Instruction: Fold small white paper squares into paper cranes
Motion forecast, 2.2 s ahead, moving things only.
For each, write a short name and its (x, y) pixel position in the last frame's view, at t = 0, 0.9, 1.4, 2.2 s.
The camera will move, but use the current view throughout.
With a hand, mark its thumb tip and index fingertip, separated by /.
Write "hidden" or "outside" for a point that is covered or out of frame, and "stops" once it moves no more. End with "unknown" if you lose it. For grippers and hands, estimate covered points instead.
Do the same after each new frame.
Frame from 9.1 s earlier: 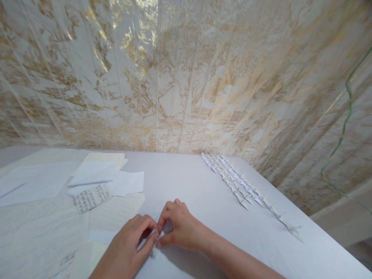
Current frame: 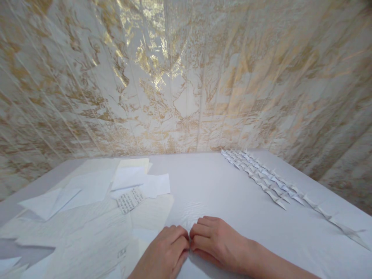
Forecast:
left hand: (185, 250)/(191, 257) (181, 242)/(188, 248) (180, 241)/(189, 242) (184, 236)/(188, 238)
right hand: (190, 250)/(195, 254) (196, 239)/(196, 241) (192, 240)/(192, 240) (187, 245)/(190, 239)

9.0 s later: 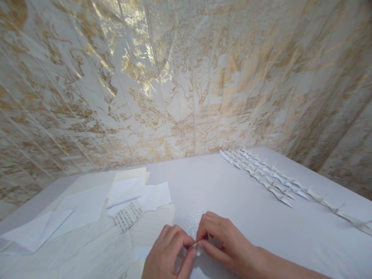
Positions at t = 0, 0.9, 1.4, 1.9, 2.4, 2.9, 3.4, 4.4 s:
small white folded origami paper: (196, 247) (194, 237) (193, 239) (195, 240) (193, 239) (193, 238) (193, 239) (198, 249)
right hand: (196, 241)/(201, 251) (192, 243)/(200, 249) (196, 245)/(200, 245) (193, 244)/(201, 245) (194, 242)/(202, 245) (191, 244)/(201, 245) (188, 248)/(200, 250) (193, 247)/(198, 249)

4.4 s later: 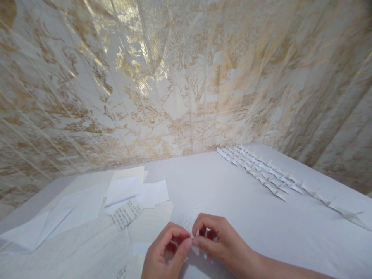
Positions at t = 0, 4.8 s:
small white folded origami paper: (194, 243) (187, 213)
left hand: (191, 237)/(188, 244) (183, 213)/(185, 219)
right hand: (189, 241)/(194, 243) (184, 208)/(187, 213)

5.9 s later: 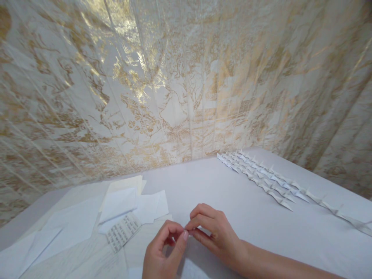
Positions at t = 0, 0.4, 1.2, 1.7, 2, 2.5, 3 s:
right hand: (188, 230)/(187, 235) (186, 229)/(185, 234) (188, 230)/(187, 235) (190, 231)/(188, 238) (188, 227)/(188, 233) (186, 228)/(189, 234) (189, 225)/(185, 216)

